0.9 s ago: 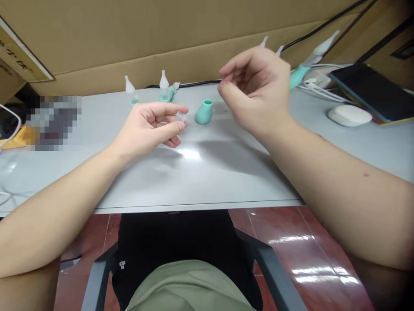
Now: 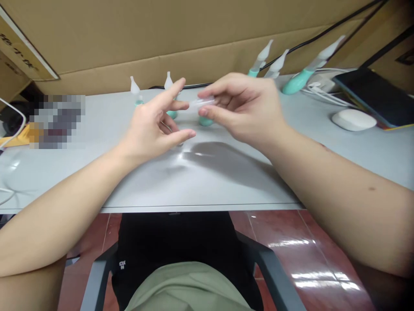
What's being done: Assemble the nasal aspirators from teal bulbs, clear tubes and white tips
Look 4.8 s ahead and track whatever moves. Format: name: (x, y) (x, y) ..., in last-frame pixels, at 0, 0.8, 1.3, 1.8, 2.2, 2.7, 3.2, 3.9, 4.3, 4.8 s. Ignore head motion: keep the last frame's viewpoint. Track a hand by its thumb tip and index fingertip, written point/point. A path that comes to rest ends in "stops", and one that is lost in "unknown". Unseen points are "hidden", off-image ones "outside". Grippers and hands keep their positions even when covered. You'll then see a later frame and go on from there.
teal bulb: (206, 120) (195, 119) (180, 109) (183, 114) (182, 117) (176, 111) (176, 112) (169, 118) stops
clear tube: (201, 104) (200, 92) (211, 88) (211, 90) (214, 89) (204, 94) (202, 98) (194, 114) (193, 115) (193, 118)
left hand: (187, 137)/(186, 85) (196, 124)/(190, 112) (185, 115)/(187, 107) (185, 124)/(189, 116) (181, 127)/(192, 116) (174, 121)/(185, 113) (174, 121)/(183, 114) (202, 118)/(184, 118) (198, 120)/(181, 119) (200, 122)/(184, 120)
right hand: (188, 113)/(195, 101) (190, 102)/(198, 92) (199, 83)/(217, 89) (200, 89)/(209, 72) (202, 81)/(215, 74) (192, 94)/(201, 89) (189, 107)/(205, 93) (181, 117)/(188, 116) (179, 121)/(184, 120) (177, 124)/(183, 119)

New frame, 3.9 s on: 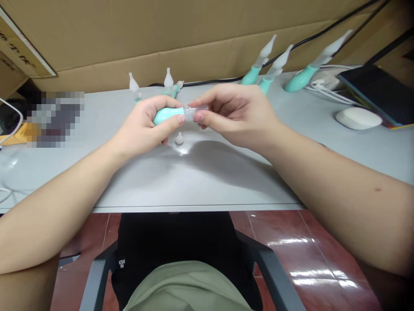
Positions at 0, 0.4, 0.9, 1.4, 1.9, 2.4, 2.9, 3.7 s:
teal bulb: (168, 116) (169, 116) (168, 118) (170, 133) (167, 130) (169, 135) (171, 140) (171, 142)
clear tube: (194, 111) (193, 113) (192, 116) (185, 114) (176, 114) (182, 116) (187, 121) (186, 124)
white tip: (179, 138) (179, 138) (179, 138) (179, 138) (180, 139) (203, 98) (197, 106) (195, 113)
left hand: (203, 116)/(184, 116) (198, 118)/(180, 117) (200, 120)/(184, 118) (190, 124)/(183, 118) (177, 121)/(178, 118) (187, 119)/(186, 120) (206, 129)/(191, 130) (208, 128)/(190, 137)
right hand: (181, 115)/(188, 114) (178, 119)/(183, 118) (176, 122)/(183, 117) (181, 112)/(180, 111) (184, 142)/(176, 143) (186, 107)/(200, 95) (187, 102)/(191, 109) (183, 116)/(194, 117)

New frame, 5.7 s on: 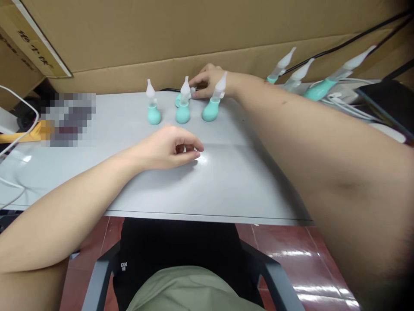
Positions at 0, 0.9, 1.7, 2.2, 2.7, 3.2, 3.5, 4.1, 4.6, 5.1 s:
teal nasal aspirator: (184, 98) (255, 84) (261, 84) stops
teal bulb: (154, 115) (154, 115) (154, 115) (155, 115) (164, 123) (175, 133) (175, 134) (160, 119) (164, 123) (164, 131)
clear tube: (152, 101) (152, 101) (152, 101) (154, 102) (193, 133) (187, 131) (189, 138) (186, 148) (182, 148) (181, 147)
white tip: (150, 90) (150, 90) (150, 90) (152, 90) (205, 118) (201, 127) (204, 126) (198, 131) (188, 136) (183, 135)
left hand: (193, 154)/(200, 157) (190, 155)/(199, 156) (150, 91)/(133, 70) (165, 106)/(158, 98) unknown
right hand: (191, 98)/(187, 82) (255, 79)/(258, 67) (193, 128)/(189, 132) (191, 138)/(188, 140) (163, 115)/(184, 114) (170, 112)/(188, 121) (177, 114)/(190, 122) (169, 128)/(186, 120) (168, 151)/(178, 137) (171, 150)/(171, 136)

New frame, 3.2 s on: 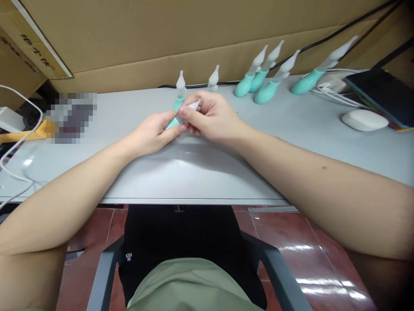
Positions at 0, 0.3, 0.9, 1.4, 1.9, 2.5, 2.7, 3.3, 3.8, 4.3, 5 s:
teal bulb: (173, 124) (173, 125) (159, 113) (162, 118) (164, 122) stops
clear tube: (182, 117) (183, 120) (182, 128) (179, 131) (178, 132) (175, 122) stops
white tip: (192, 107) (196, 106) (192, 111) (184, 119) (180, 120) (174, 108) (170, 106) (171, 105) (170, 105) (169, 102) (171, 102)
left hand: (189, 128)/(183, 133) (195, 131)/(182, 137) (172, 113)/(166, 111) (170, 123)/(168, 111) (173, 107)/(169, 92) (189, 127)/(173, 119) (191, 120)/(167, 114) (196, 123)/(170, 116) (194, 122)/(171, 117) (191, 114)/(173, 116) (192, 117)/(177, 114)
right hand: (167, 103)/(185, 114) (174, 104)/(187, 114) (166, 118)/(183, 113) (167, 141)/(176, 129) (170, 141)/(170, 129) (162, 127)/(185, 117) (163, 112)/(181, 119) (164, 116)/(182, 120) (163, 116)/(181, 121) (166, 112)/(181, 119) (167, 117)/(182, 117)

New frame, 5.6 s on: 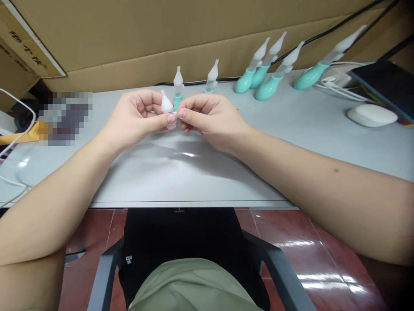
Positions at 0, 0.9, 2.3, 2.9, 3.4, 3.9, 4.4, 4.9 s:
clear tube: (171, 121) (164, 128) (159, 134) (157, 141) stops
white tip: (166, 104) (165, 112) (179, 116) (177, 124) (173, 123) (167, 121) (169, 120) (169, 126)
left hand: (190, 121)/(166, 114) (175, 134)/(166, 117) (159, 143)/(157, 133) (165, 144)/(159, 116) (184, 130)/(179, 125) (192, 135)/(169, 121) (181, 136)/(168, 122) (184, 140)/(164, 129)
right hand: (161, 111)/(178, 118) (177, 140)/(176, 139) (162, 105)/(181, 116) (159, 111)/(177, 122) (161, 120)/(173, 119) (170, 118)/(164, 124) (171, 118)/(170, 124) (163, 128)/(176, 126)

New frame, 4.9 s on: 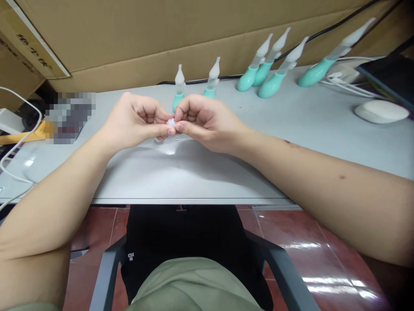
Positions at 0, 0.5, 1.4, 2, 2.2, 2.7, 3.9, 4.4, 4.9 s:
white tip: (171, 124) (171, 116) (171, 122) (161, 141) (160, 148) (159, 148) stops
teal bulb: (177, 102) (177, 102) (177, 102) (177, 102) (177, 102) (177, 102) (177, 102) (186, 108) (199, 99)
white tip with clear tube: (180, 79) (180, 79) (180, 79) (180, 79) (180, 79) (180, 79) (180, 79) (208, 80) (230, 69)
small clear valve: hidden hidden (177, 123) (174, 151) stops
left hand: (185, 138)/(166, 127) (185, 126)/(169, 120) (192, 136)/(172, 122) (158, 149)/(162, 145) (156, 152)/(160, 151) (157, 150)/(160, 152) (163, 95)/(157, 104) (183, 105)/(170, 96) (209, 104)/(201, 112)
right hand: (164, 126)/(178, 124) (170, 115)/(171, 119) (160, 122)/(182, 119) (182, 149)/(176, 155) (180, 149)/(175, 156) (178, 146)/(171, 155) (161, 88)/(167, 48) (177, 99)/(192, 89) (191, 77)/(213, 76)

